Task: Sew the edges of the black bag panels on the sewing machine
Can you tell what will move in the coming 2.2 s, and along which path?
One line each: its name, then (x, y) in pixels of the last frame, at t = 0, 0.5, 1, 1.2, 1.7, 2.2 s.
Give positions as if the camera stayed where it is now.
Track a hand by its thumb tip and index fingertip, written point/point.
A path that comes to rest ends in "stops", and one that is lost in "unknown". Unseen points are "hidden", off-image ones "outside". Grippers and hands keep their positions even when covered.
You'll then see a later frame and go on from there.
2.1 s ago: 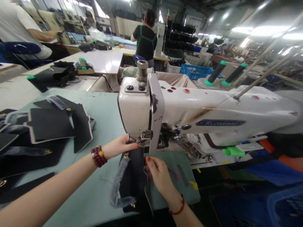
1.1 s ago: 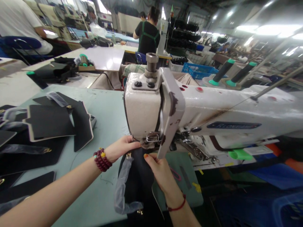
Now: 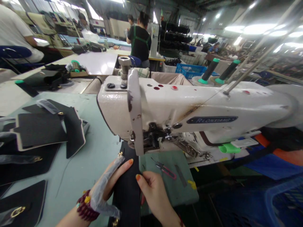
black bag panel with plastic-wrapped handle: (127, 186) (127, 184) (128, 179) (128, 175) (129, 166) (129, 164)
left hand: (126, 172)/(131, 160) (122, 170)/(129, 158) (129, 170)/(130, 152) (127, 167)/(130, 147) (125, 166)/(130, 144) (130, 151)/(137, 145)
right hand: (137, 174)/(140, 189) (138, 172)/(142, 190) (139, 164)/(144, 180) (138, 159)/(143, 174) (139, 151)/(138, 160) (138, 150)/(137, 159)

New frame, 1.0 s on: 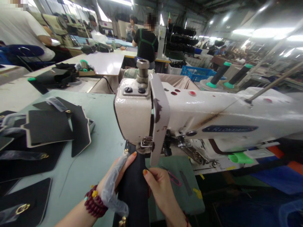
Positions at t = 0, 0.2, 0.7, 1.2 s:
black bag panel with plastic-wrapped handle: (132, 184) (133, 179) (133, 171) (135, 169)
left hand: (133, 173)/(134, 155) (132, 172)/(135, 149) (130, 170)/(135, 146) (136, 155)/(142, 149)
right hand: (144, 169)/(149, 187) (144, 164)/(148, 180) (144, 155)/(143, 164) (144, 154)/(142, 163)

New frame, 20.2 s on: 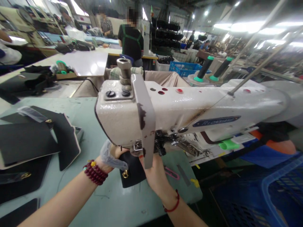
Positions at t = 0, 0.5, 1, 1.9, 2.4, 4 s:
black bag panel with plastic-wrapped handle: (131, 159) (127, 157) (128, 158) (126, 156) (127, 156) (119, 151)
left hand: (129, 145)/(129, 138) (117, 151)/(127, 145) unknown
right hand: (141, 154)/(140, 162) (140, 161)/(141, 173) (139, 166)/(137, 179) (139, 169)/(135, 185) (138, 175)/(138, 183) (137, 159)/(135, 169)

